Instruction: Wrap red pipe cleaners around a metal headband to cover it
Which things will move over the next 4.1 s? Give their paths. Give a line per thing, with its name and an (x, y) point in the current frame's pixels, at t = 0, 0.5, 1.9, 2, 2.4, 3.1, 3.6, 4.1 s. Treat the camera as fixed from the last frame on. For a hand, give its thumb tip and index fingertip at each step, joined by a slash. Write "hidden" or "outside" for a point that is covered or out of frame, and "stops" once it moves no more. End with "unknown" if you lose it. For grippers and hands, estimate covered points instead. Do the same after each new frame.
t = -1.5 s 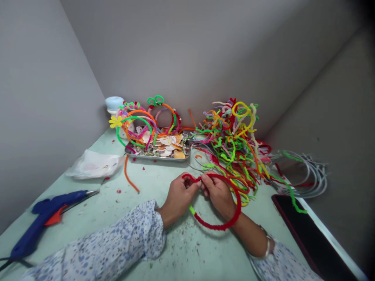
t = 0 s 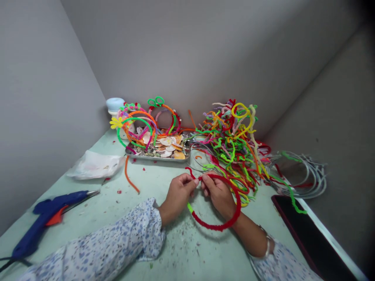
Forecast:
left hand: (199, 180)/(196, 187) (199, 179)/(196, 187) (198, 176)/(196, 186) (198, 176)/(197, 186) (197, 182)/(196, 179) (196, 180)/(200, 177) stops

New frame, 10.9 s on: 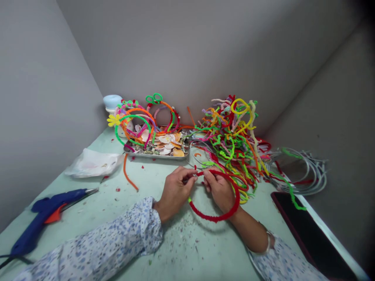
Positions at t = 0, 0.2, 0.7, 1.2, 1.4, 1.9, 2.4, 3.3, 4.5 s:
left hand: (196, 177)/(199, 173) (196, 177)/(200, 174) (195, 177)/(200, 176) (195, 177)/(199, 177) (195, 176)/(199, 176) (194, 176)/(197, 180) (194, 177)/(197, 182) (196, 184)/(197, 184) (195, 178)/(195, 182)

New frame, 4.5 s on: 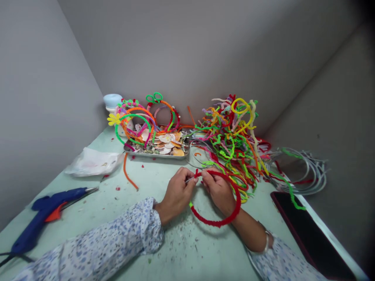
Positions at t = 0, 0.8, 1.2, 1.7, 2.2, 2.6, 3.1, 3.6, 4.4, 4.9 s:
left hand: (195, 178)/(195, 181) (197, 178)/(193, 182) (198, 178)/(195, 184) (196, 179)/(194, 185) (194, 176)/(195, 172) (194, 178)/(200, 173) (194, 177)/(199, 174) (194, 177)/(198, 176) (194, 178)/(197, 182) (194, 178)/(196, 184)

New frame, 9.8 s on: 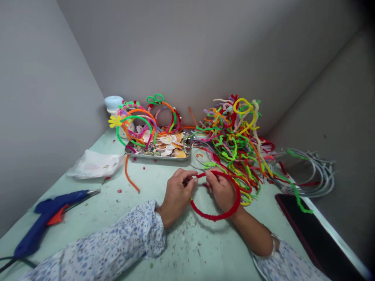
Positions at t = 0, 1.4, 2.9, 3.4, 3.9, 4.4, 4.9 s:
headband wrapped in red pipe cleaner: (237, 204) (237, 207) (236, 210) (239, 210) (239, 209) (238, 209) (239, 213)
left hand: (195, 179)/(199, 174) (195, 180)/(198, 183) stops

